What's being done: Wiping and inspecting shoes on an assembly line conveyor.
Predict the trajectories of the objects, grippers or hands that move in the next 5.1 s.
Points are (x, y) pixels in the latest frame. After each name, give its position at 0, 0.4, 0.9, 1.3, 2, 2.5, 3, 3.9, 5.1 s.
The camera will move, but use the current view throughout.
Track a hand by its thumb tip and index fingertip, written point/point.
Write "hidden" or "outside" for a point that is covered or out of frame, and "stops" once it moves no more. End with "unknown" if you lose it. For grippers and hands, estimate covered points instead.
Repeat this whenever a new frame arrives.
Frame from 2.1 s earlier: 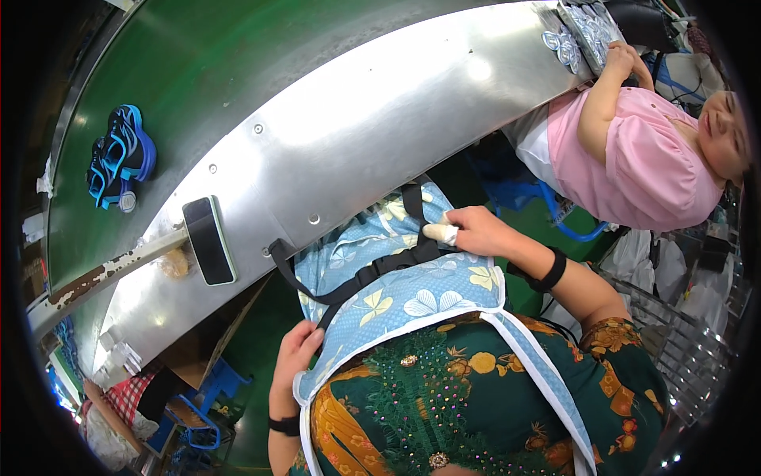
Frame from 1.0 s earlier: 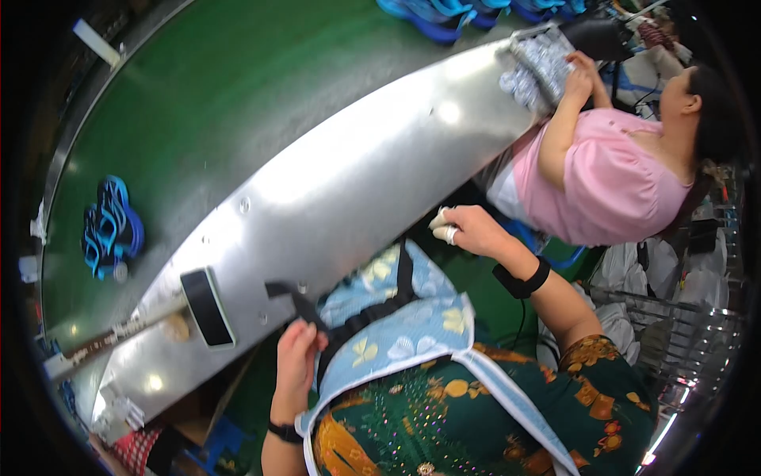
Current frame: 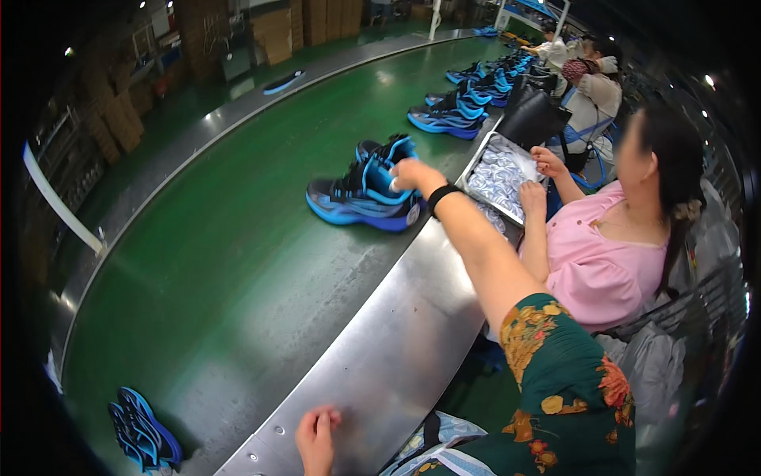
black and blue sneaker with round tag: (360, 200) (309, 328) (291, 451) (287, 461) (287, 461) (287, 461) (287, 461) (297, 457) (297, 464)
black and blue sneaker: (383, 158) (367, 299) (349, 423) (340, 433) (357, 436) (347, 441) stops
left hand: (324, 412)/(332, 409) (320, 404)/(294, 384) outside (384, 474)/(387, 467) (351, 469)/(359, 460) (365, 459)/(372, 456) (369, 455)/(378, 455) outside/(291, 474) (327, 475)/(314, 465)
right hand: (397, 192)/(395, 180) (360, 345)/(364, 329) outside (381, 430)/(324, 423) (388, 433)/(354, 445) (374, 448)/(344, 444) (373, 443)/(349, 434) (315, 453)/(288, 463) (370, 449)/(348, 432)

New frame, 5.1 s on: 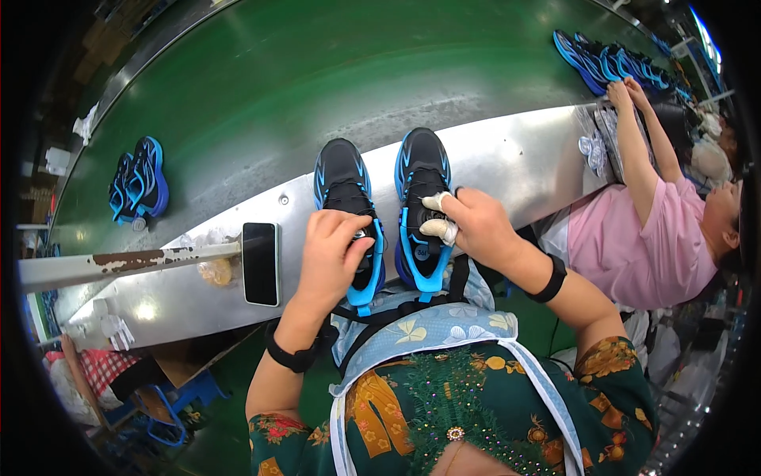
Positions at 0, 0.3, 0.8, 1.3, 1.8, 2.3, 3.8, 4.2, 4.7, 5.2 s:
black and blue sneaker: (423, 208) (425, 210) (422, 207) (423, 209) (421, 208) (422, 206) (428, 206) (424, 202) (435, 209) (281, 99)
left hand: (368, 243)/(365, 222) (370, 246)/(363, 223) (367, 243)/(363, 212) (366, 248)/(362, 219) (369, 241)/(366, 214) (376, 242)/(372, 219) (410, 237)/(435, 240) (426, 239)/(445, 241) (354, 274)/(376, 282) (369, 252)/(386, 259)
right hand: (430, 235)/(425, 202) (426, 230)/(426, 204) (421, 233)/(434, 210) (424, 230)/(437, 205) (417, 233)/(433, 210) (421, 219)/(424, 202) (433, 247)/(419, 227) (443, 232)/(431, 204) (432, 209)/(412, 184) (378, 246)/(368, 221)

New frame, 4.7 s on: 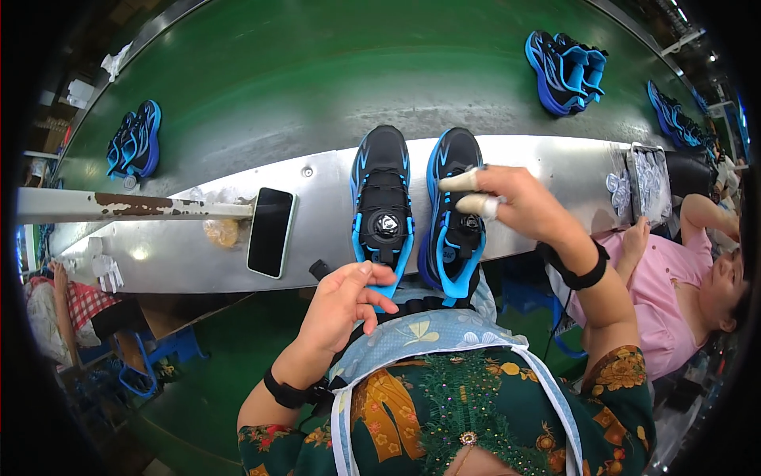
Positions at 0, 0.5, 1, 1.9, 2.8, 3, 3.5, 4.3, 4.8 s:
black and blue sneaker with round tag: (382, 208) (380, 202) (384, 202) (258, 82) stops
black and blue sneaker: (457, 212) (312, 73) stops
black and blue sneaker with round tag: (553, 74) (553, 74) (553, 74) (553, 74) (524, 69) (460, 117) (376, 203) stops
black and blue sneaker: (583, 69) (583, 69) (583, 69) (583, 69) (563, 68) (516, 120) (436, 219) (438, 227) (430, 235)
left hand: (367, 263)/(387, 275) (386, 242)/(401, 253) (388, 247)/(402, 253) (377, 281)/(376, 259) (351, 103)/(348, 88) (399, 182)/(380, 155) (392, 284)/(408, 274) (426, 261)/(434, 266) (352, 244)/(350, 233)
right hand: (460, 212)/(446, 182) (397, 239)/(392, 211) (410, 228)/(391, 194) (493, 212)/(486, 183) (546, 99)/(536, 83) (487, 159)/(477, 137) (487, 258)/(459, 205) (457, 255)/(428, 229) (422, 203)/(394, 157)

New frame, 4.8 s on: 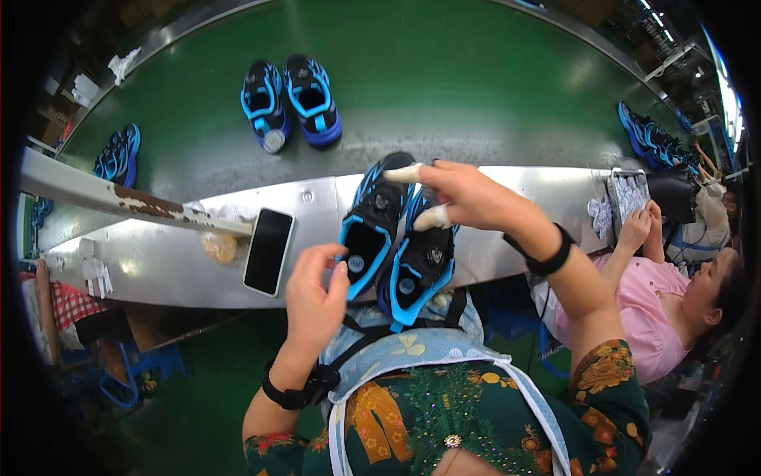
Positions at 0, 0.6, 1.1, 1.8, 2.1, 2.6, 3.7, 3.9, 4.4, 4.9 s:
black and blue sneaker with round tag: (373, 224) (365, 227) (368, 229) (363, 234) (371, 236) (356, 239) (347, 241) (349, 237) (358, 233) (362, 230)
black and blue sneaker: (423, 262) (423, 262) (423, 262) (438, 248) (447, 251) (440, 252) (420, 253) (423, 250) (432, 248) (435, 241)
left hand: (353, 267)/(350, 257) (366, 257)/(373, 266) (378, 295)/(376, 294) (367, 262)/(373, 245) (362, 258)/(367, 237) (342, 252)/(347, 227) (346, 263)/(349, 241) (346, 260)/(350, 233) (351, 259)/(354, 236) (405, 281)/(415, 291)
right hand: (418, 232)/(394, 189) (390, 250)/(353, 234) (417, 260)/(401, 232) (420, 276)/(418, 250) (421, 269)/(437, 250) (400, 274)/(412, 255) (410, 280)/(412, 250) (407, 290)/(415, 260) (416, 278)/(431, 251) (430, 283)/(420, 252)

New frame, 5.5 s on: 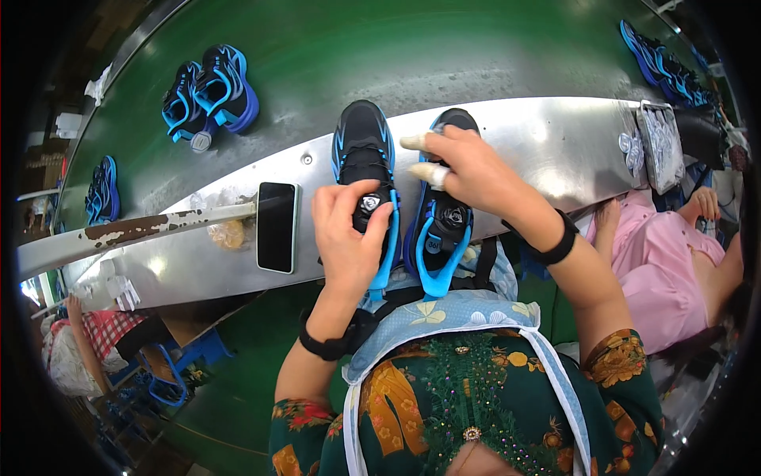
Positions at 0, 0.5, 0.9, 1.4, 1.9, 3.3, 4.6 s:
black and blue sneaker with round tag: (366, 190) (375, 187) (381, 186) (390, 183) (393, 179) (414, 170) (217, 79)
left hand: (385, 212)/(369, 187) (389, 227)/(398, 177) (394, 234)/(396, 201) (389, 218)/(392, 192) (386, 220)/(407, 222) (445, 253)/(436, 204) (406, 214)/(415, 200)
right hand: (419, 171)/(411, 142) (393, 169)/(381, 140) (401, 169)/(391, 142) (416, 161)/(407, 135) (409, 209)/(386, 179) (522, 198)/(512, 177) (434, 234)/(432, 220)

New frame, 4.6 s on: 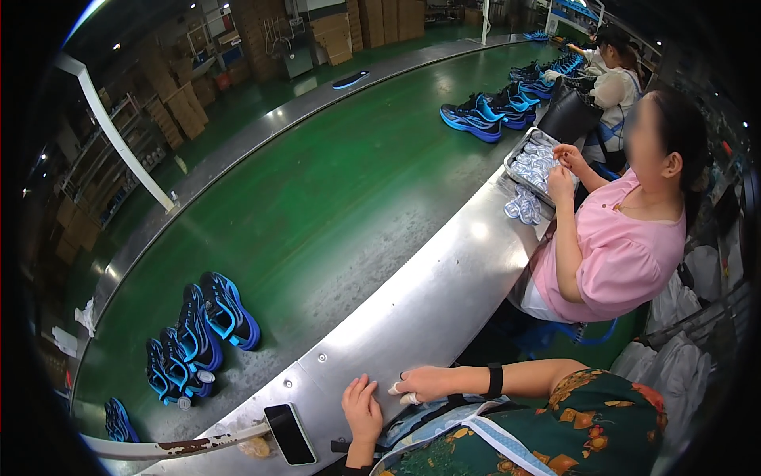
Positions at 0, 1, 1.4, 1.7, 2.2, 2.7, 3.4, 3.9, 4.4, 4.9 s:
left hand: (375, 399)/(376, 386) (402, 347)/(409, 334) (460, 331)/(465, 310) (465, 328)/(468, 307) (462, 327)/(465, 306) (460, 339)/(459, 317) (406, 389)/(404, 375) stops
right hand: (402, 403)/(397, 393) (423, 263)/(414, 257) (461, 156)/(462, 152) (410, 231)/(404, 226) (419, 298)/(405, 273) (415, 344)/(406, 336) (396, 373)/(387, 366) (399, 372)/(383, 364) (398, 370)/(387, 361) (394, 373)/(381, 363)

